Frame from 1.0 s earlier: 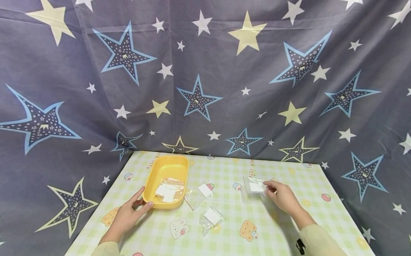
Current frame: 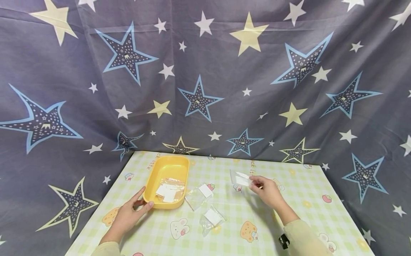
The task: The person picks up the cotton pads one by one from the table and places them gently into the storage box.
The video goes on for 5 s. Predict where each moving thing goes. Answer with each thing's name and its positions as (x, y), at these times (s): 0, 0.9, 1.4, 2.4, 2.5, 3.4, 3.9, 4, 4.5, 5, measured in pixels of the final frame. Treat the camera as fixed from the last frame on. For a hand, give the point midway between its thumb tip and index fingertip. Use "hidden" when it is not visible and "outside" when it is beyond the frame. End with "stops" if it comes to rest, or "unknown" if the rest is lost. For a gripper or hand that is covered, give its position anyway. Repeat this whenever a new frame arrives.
cotton pad in clear plastic bag: (241, 180) (232, 179) (228, 179) (214, 179) (212, 179) (197, 178) (181, 182) (179, 183) (170, 189) (168, 191)
right hand: (244, 181) (235, 181) (231, 181) (218, 179) (217, 179) (201, 176) (187, 179) (185, 180) (176, 186) (171, 190)

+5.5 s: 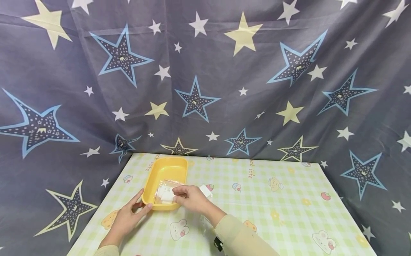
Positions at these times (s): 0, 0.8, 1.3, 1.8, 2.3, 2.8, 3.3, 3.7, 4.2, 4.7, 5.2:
right hand: (169, 194) (172, 194) (174, 194) (176, 193) (185, 189) (193, 185) (203, 181) (211, 180) (215, 185) (216, 190) (215, 194)

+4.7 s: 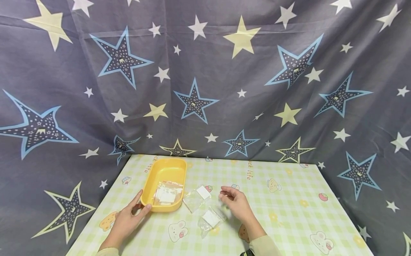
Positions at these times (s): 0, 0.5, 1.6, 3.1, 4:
right hand: (215, 191) (214, 195) (207, 208) stops

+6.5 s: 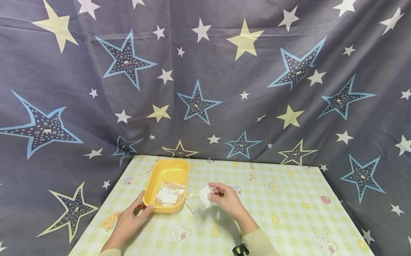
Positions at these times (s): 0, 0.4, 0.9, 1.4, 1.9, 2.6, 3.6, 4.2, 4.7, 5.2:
cotton pad in clear plastic bag: (204, 198) (198, 191) (181, 189) (174, 191) (168, 193) stops
right hand: (203, 189) (196, 183) (180, 181) (177, 181) (176, 182) (175, 184) (185, 185) (191, 185) (195, 182) (198, 179)

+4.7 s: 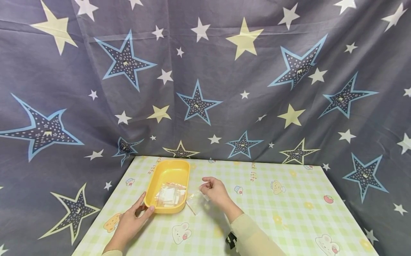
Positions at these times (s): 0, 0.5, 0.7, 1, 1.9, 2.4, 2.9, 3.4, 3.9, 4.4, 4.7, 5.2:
right hand: (196, 182) (199, 179) (201, 179) (203, 178) (201, 186) (201, 189) stops

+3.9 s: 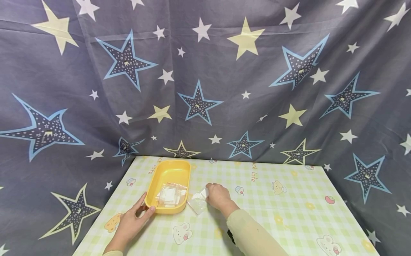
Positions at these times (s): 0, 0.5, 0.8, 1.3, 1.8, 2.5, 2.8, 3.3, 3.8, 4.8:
cotton pad in clear plastic bag: (199, 201) (199, 201) (199, 201) (199, 202) (200, 203) (201, 204) (201, 205) (205, 203) (207, 200) (201, 187)
right hand: (202, 191) (203, 191) (203, 191) (204, 190) (204, 190) (205, 190) (207, 191) (211, 192) (213, 190) (206, 183)

